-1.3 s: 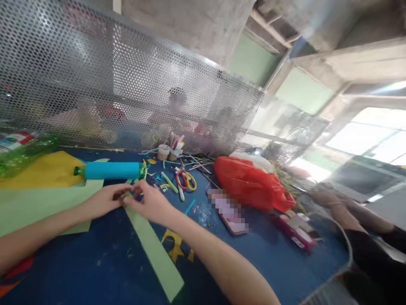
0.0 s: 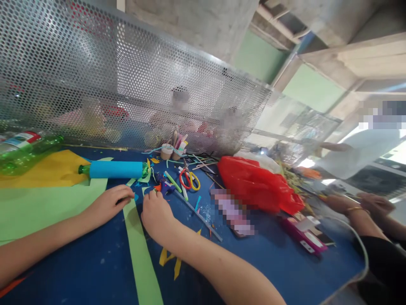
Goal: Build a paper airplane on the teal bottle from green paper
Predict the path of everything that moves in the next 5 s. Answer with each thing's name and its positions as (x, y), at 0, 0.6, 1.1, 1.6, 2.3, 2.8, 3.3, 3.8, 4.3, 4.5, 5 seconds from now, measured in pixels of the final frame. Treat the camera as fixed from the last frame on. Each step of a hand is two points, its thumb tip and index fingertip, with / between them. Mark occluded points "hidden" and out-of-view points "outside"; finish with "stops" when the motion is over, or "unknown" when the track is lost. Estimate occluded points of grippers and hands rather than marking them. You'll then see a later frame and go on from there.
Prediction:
long light green paper strip: (141, 254) (139, 255) (142, 253) (141, 251) (145, 257) (145, 257) (145, 257) (145, 257) (145, 257) (145, 257) (135, 260)
white marker with green end: (185, 192) (185, 192) hidden hidden (148, 199) (148, 199) (142, 210) (146, 205) (146, 205) (151, 196) (155, 187)
left hand: (132, 197)/(136, 198) (133, 200)/(137, 200) (146, 244)/(148, 229) (145, 241)/(151, 221) (138, 215)/(142, 208) (143, 208)/(144, 210) (144, 208)/(143, 221) (145, 210)/(136, 227) (145, 209)/(139, 225) (139, 201)/(146, 223) (130, 256)/(149, 236)
right hand: (146, 207)/(145, 204) (154, 190)/(153, 190) (185, 186)/(181, 185) (187, 178)/(184, 171) (134, 187)/(139, 199) (141, 185)/(144, 198) (133, 190)/(139, 205) (138, 185)/(140, 202) (141, 186)/(139, 203) (154, 173)/(154, 191) (146, 182)/(148, 184)

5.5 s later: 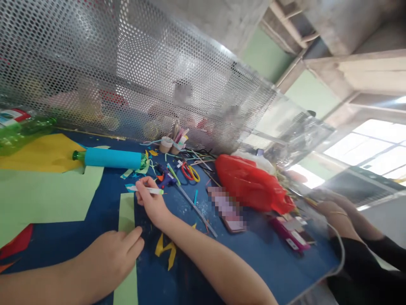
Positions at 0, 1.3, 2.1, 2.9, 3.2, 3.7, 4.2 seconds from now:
long light green paper strip: (128, 241) (126, 237) (113, 229) (120, 265) (121, 265) (122, 261) (123, 260)
left hand: (126, 249)/(136, 252) (126, 250)/(137, 248) (133, 250)/(144, 229) (125, 252)/(140, 227) stops
right hand: (137, 182)/(139, 186) (137, 184)/(143, 186) (132, 185)/(140, 192) (133, 186)/(141, 191) (131, 189)/(140, 191) (139, 178)/(140, 187) (140, 178)/(140, 179)

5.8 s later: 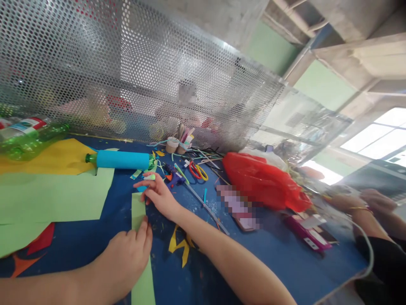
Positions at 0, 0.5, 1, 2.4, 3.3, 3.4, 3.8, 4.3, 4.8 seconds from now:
long light green paper strip: (141, 252) (135, 243) (136, 244) stops
white marker with green end: (148, 178) (155, 189) (154, 193) (152, 194) (152, 194) (153, 194) (157, 194) (159, 194) (158, 189)
left hand: (133, 247)/(150, 227) (145, 250)/(151, 226) (145, 251)/(155, 223) (142, 252)/(153, 225) stops
right hand: (142, 190)/(144, 177) (144, 185)/(150, 188) (142, 187)/(151, 191) (140, 190)/(150, 194) (142, 189)/(151, 193) (144, 188)/(152, 193) (149, 189)/(156, 193) (150, 191)/(158, 194) (147, 181)/(153, 184)

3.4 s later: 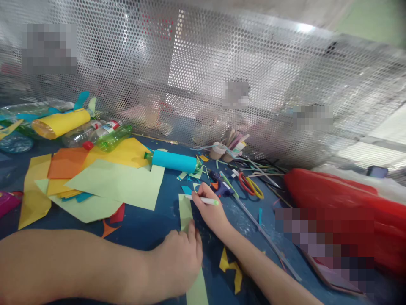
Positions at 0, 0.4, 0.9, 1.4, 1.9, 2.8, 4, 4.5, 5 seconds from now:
long light green paper strip: (191, 250) (191, 250) (191, 249) (191, 249) (201, 251) stops
white marker with green end: (203, 200) (207, 201) (209, 201) (210, 196) (223, 184) (207, 192) (184, 199) (189, 187) (220, 166)
left hand: (189, 255)/(200, 231) (188, 256)/(200, 231) (187, 258)/(199, 231) (188, 257)/(201, 231) (193, 189)/(190, 188) (186, 187)/(189, 186) (176, 166)/(186, 178) (172, 159)/(181, 172) (190, 217)/(184, 192)
right hand: (193, 192)/(201, 198) (198, 194)/(206, 199) (199, 196)/(208, 201) (199, 186)/(203, 190) (221, 175)/(220, 180) (201, 183)/(207, 192) (190, 195)/(192, 203) (205, 182)/(197, 189) (221, 174)/(219, 168)

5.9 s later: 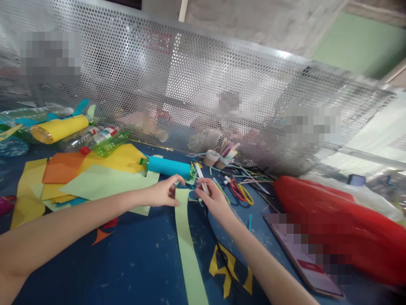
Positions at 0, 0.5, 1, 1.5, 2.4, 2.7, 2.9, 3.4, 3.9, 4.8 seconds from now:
long light green paper strip: (188, 250) (195, 214) (185, 167) (201, 198) (172, 263) (169, 265) (180, 264) (181, 260) stops
white marker with green end: (202, 179) (195, 184) (222, 170) (236, 170) (179, 190) (199, 185) (201, 189) (201, 197) (201, 203) (199, 203)
left hand: (181, 206)/(185, 187) (178, 184)/(176, 168) (162, 159)/(163, 149) (179, 211)/(186, 209) (189, 238)/(184, 239) (184, 241)/(183, 237) (193, 244)/(186, 227) (187, 201)/(186, 203) (191, 207)/(193, 213) (196, 207)/(193, 220)
right hand: (196, 189)/(198, 184) (188, 201)/(194, 191) (213, 180)/(220, 176) (228, 177)/(234, 170) (181, 212)/(176, 204) (193, 192)/(196, 192) (208, 182)/(205, 190) (201, 186)/(203, 194) (189, 195)/(194, 201) (188, 197)/(194, 203)

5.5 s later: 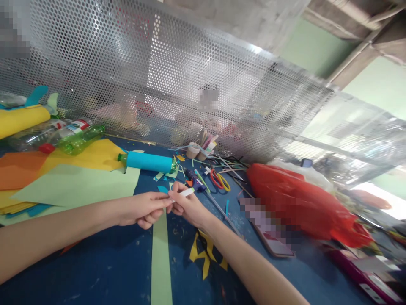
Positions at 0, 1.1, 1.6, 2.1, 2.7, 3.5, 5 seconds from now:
white marker with green end: (182, 195) (193, 184) (177, 197) (174, 200) (173, 201) (176, 199) (182, 193)
left hand: (178, 198)/(174, 208) (169, 193)/(166, 209) (154, 242)/(166, 225) (154, 244)/(166, 225) (156, 244)/(166, 225) (156, 247)/(167, 226) (152, 245)/(166, 226)
right hand: (169, 190)/(176, 195) (193, 174)/(189, 183) (166, 191)/(172, 197) (162, 195)/(170, 200) (160, 197)/(168, 202) (166, 193)/(174, 200) (172, 186)/(177, 194)

